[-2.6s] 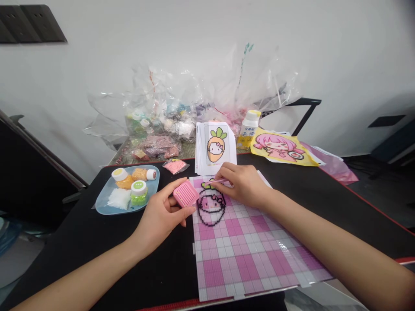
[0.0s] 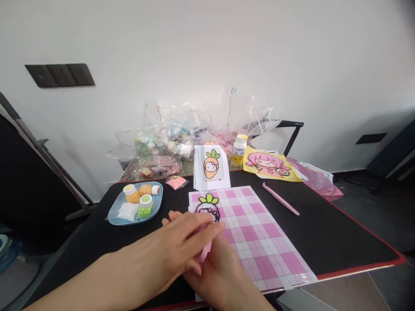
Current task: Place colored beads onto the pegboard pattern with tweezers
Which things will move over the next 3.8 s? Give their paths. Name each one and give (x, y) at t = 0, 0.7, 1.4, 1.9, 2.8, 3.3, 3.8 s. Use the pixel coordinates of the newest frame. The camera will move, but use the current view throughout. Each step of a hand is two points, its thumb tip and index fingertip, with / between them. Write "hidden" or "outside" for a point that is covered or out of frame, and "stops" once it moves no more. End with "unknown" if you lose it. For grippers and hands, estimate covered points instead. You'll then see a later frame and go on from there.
pink ridged bead tray: hidden (186, 221) (193, 226) (174, 204) (165, 228) stops
bottle of green beads: (145, 206) (145, 206) (145, 206) (145, 206) (146, 205) (170, 263) (190, 265)
small bunch of green beads: hidden (209, 248) (200, 255) hidden hidden hidden (237, 250)
right hand: (185, 216)/(179, 213) (197, 216)/(184, 211) (189, 222)/(183, 214) (190, 231)/(202, 237) (227, 231)/(238, 240) (229, 229)/(234, 232) (226, 214)/(230, 211)

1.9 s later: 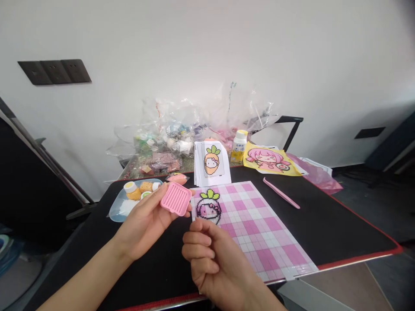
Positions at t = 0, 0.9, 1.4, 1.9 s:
pink ridged bead tray: (176, 199) (167, 223) stops
bottle of green beads: (146, 196) (148, 202) (175, 256) (196, 257)
left hand: (169, 181)/(186, 177) (153, 200)/(145, 187) (167, 232)/(183, 247) (178, 235)/(200, 228)
right hand: (192, 226)/(205, 232) (230, 224)/(241, 233) (232, 223)/(236, 226) (227, 209)/(232, 205)

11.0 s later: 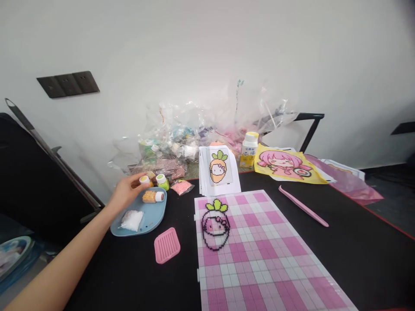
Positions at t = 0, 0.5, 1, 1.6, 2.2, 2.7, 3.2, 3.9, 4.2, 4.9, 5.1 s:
bottle of light orange beads: (153, 197) (153, 197) (157, 196) (160, 191) (129, 290) outside outside outside outside outside outside
stack of paper sheets with carrot kitty pattern: (219, 169) (219, 169) (219, 169) (221, 163) (243, 253) (257, 304) outside outside outside outside outside
left hand: (152, 183)/(150, 175) (148, 191)/(147, 186) (160, 198)/(160, 198) (158, 188)/(162, 179) (153, 279)/(165, 227) outside unknown

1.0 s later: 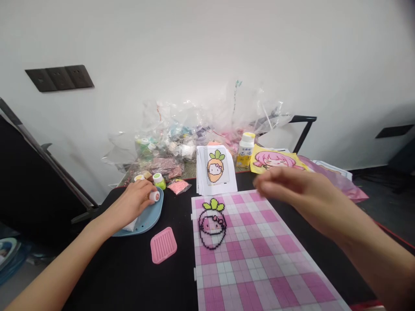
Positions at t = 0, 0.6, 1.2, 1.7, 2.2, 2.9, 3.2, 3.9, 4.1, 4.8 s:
bottle of light orange beads: (152, 196) (157, 191) (125, 292) outside outside outside outside outside outside outside
stack of paper sheets with carrot kitty pattern: (216, 169) (218, 163) (241, 251) (254, 302) outside outside outside outside outside outside
left hand: (156, 198)/(156, 197) (154, 188)/(158, 179) (151, 280)/(162, 227) outside unknown
right hand: (252, 177)/(251, 175) (229, 164)/(233, 171) (275, 250)/(258, 221) outside/(275, 279) outside outside/(313, 254) outside/(318, 290) outside/(275, 260) outside/(271, 258) outside/(268, 257)

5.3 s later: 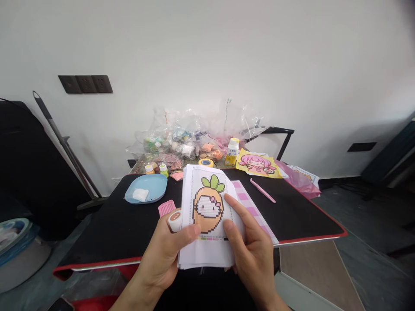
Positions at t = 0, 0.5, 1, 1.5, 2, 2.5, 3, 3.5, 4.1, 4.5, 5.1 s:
bottle of light orange beads: (175, 221) (175, 221) (175, 221) (176, 225) (176, 225) (176, 225) (175, 225) (175, 225) (169, 222) (164, 218) (169, 224)
stack of paper sheets with carrot kitty pattern: (209, 215) (208, 215) (209, 215) (210, 211) (210, 211) (209, 211) (209, 212) (209, 212) (206, 221) (203, 228) (205, 244)
left hand: (210, 225)/(213, 205) (210, 222)/(213, 205) (205, 218)/(212, 208) (211, 232)/(213, 213) (210, 233)/(212, 213) (209, 232)/(211, 212) (210, 231)/(212, 211) (209, 233)/(212, 213) (204, 218)/(204, 202) (200, 214)/(200, 197) (204, 220)/(208, 210)
right hand: (226, 219)/(226, 196) (226, 218)/(225, 197) (228, 216)/(227, 195) (229, 216)/(228, 194) (227, 216)/(227, 195) (228, 216)/(228, 195) (227, 216)/(227, 194) (226, 216)/(227, 195) (213, 231)/(225, 199) (212, 242)/(223, 210) (217, 233)/(217, 211)

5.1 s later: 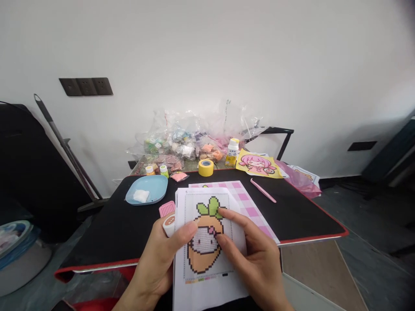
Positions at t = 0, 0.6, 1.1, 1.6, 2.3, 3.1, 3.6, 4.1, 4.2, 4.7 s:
left hand: (205, 221)/(208, 211) (206, 226)/(208, 214) (205, 225)/(207, 207) (202, 227)/(204, 211) (203, 225)/(202, 210) (201, 225)/(203, 208) (201, 226)/(203, 209) (201, 225)/(203, 207) stops
right hand: (218, 234)/(217, 212) (226, 229)/(218, 211) (220, 232)/(219, 206) (222, 228)/(219, 206) (226, 224)/(215, 204) (226, 218)/(215, 204) stops

